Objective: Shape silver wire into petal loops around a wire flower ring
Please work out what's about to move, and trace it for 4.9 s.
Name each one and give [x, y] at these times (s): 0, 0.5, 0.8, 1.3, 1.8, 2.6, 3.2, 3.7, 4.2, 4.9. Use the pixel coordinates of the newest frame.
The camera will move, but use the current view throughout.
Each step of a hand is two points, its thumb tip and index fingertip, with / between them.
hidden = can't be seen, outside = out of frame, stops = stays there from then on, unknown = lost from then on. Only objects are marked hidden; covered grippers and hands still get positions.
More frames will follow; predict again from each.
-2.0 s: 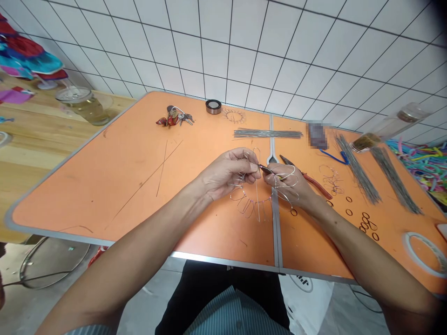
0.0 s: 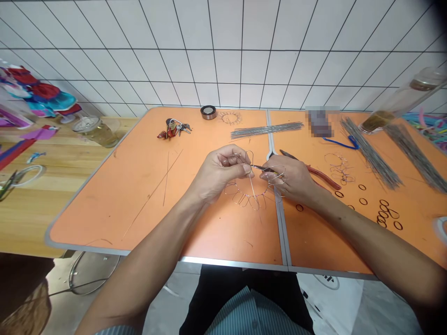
silver wire flower ring: [251, 182] [252, 186] [252, 189] [252, 187] [252, 187] [251, 184] [252, 184] [253, 191] [253, 192] [251, 186]
yellow-handled pliers: [267, 170] [268, 171] [269, 172] [268, 172] [268, 172] [267, 171] [269, 172] [269, 173] [270, 173] [264, 179]
left hand: [254, 168]/[247, 163] [255, 171]/[247, 165] [255, 172]/[247, 167] [254, 172]/[247, 166] [255, 172]/[247, 166] [253, 172]/[247, 167] [255, 172]/[248, 168] [255, 173]/[248, 171] [256, 172]/[247, 173] [253, 170]/[245, 166]
right hand: [260, 174]/[263, 177] [260, 176]/[263, 179] [261, 176]/[263, 180] [261, 176]/[266, 180] [260, 174]/[272, 180] [261, 176]/[268, 181] [262, 177]/[278, 181] [261, 178]/[268, 183] [260, 178]/[271, 183] [260, 181]/[268, 182]

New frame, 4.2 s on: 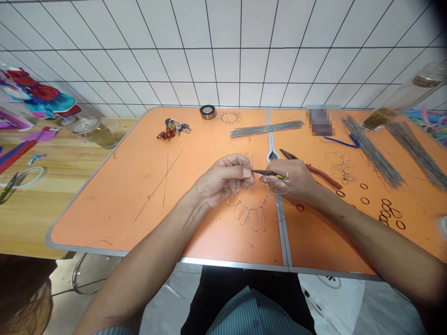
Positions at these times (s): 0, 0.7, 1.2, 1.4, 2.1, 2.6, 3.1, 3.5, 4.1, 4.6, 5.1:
silver wire flower ring: [253, 193] [250, 186] [256, 189] [256, 190] [256, 185] [254, 190] [255, 188] [256, 183] [261, 177] [260, 177] [262, 182]
yellow-handled pliers: [270, 173] [264, 179] [265, 187] stops
left hand: [255, 172]/[246, 173] [253, 170]/[244, 166] [258, 181]/[255, 177] [259, 183]/[256, 180] [261, 172]/[254, 171] [255, 160]/[250, 166] [256, 158]/[250, 167] [257, 160]/[250, 164] [263, 165]/[254, 168] [265, 167]/[256, 170] [269, 169]/[260, 176]
right hand: [260, 178]/[272, 182] [260, 181]/[268, 182] [262, 162]/[265, 165] [260, 166]/[263, 173] [259, 172]/[263, 178] [258, 173]/[261, 177] [259, 171]/[263, 176] [261, 166]/[264, 170] [268, 161]/[273, 167] [267, 163]/[272, 169] [262, 168]/[266, 176]

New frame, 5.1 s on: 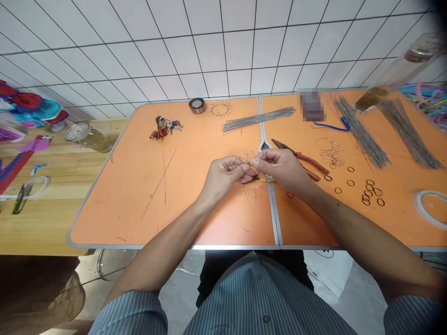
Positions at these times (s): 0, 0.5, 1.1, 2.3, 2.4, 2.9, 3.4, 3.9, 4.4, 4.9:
silver wire flower ring: [252, 175] [253, 180] [252, 176] [252, 180] [252, 181] [252, 187] [250, 178] stops
left hand: [257, 164]/[251, 169] [256, 168]/[250, 172] [251, 162]/[244, 166] [254, 165]/[247, 171] [255, 166]/[248, 172] [258, 172]/[251, 178] [252, 164]/[247, 169] [253, 163]/[249, 167] stops
right hand: [251, 162]/[256, 169] [254, 158]/[260, 169] [255, 158]/[259, 168] [254, 161]/[256, 162] [254, 161]/[255, 159] [253, 165]/[257, 167] [252, 168]/[255, 171] [250, 169]/[251, 171] [256, 171]/[257, 172] [254, 167]/[257, 169]

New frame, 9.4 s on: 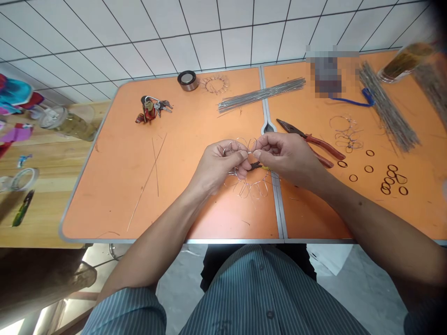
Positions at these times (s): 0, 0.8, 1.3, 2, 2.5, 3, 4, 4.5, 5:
silver wire flower ring: [251, 168] [250, 172] [249, 172] [249, 172] [248, 168] [232, 150] [217, 142] stops
short silver wire piece: hidden hidden hidden hidden hidden [247, 188] [245, 193] [255, 170] [240, 148]
left hand: [251, 155]/[246, 157] [253, 153]/[248, 159] [253, 156]/[249, 158] [252, 157]/[247, 160] [253, 152]/[246, 155] [225, 125]/[215, 138] [221, 130]/[218, 134] [213, 127]/[205, 115] [241, 138]/[237, 141]
right hand: [256, 156]/[256, 157] [258, 158]/[257, 160] [255, 160]/[257, 160] [254, 156]/[257, 162] [257, 154]/[260, 159] [260, 133]/[258, 137] [258, 198]/[252, 189] [261, 179]/[259, 169] [246, 160]/[245, 150]

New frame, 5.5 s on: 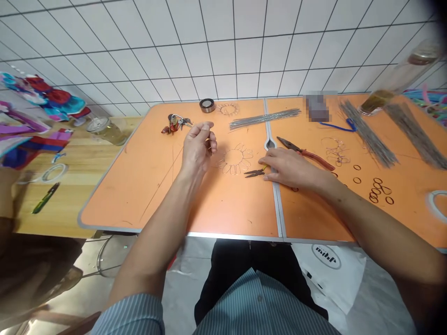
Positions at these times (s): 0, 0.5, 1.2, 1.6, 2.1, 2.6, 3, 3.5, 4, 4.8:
yellow-handled pliers: [261, 172] [271, 157] [273, 153] [270, 154] stops
short silver wire piece: [211, 128] [243, 145] [256, 145] stops
left hand: [211, 123]/[211, 125] [245, 146]/[243, 145] [258, 145]/[252, 148] stops
right hand: [264, 175]/[262, 170] [263, 162]/[267, 165] [269, 153]/[265, 161] [269, 157]/[269, 164] [269, 157]/[271, 166] [269, 158]/[273, 166] [270, 156]/[274, 167] [271, 158]/[280, 169] [271, 156]/[269, 173] [266, 151]/[265, 171]

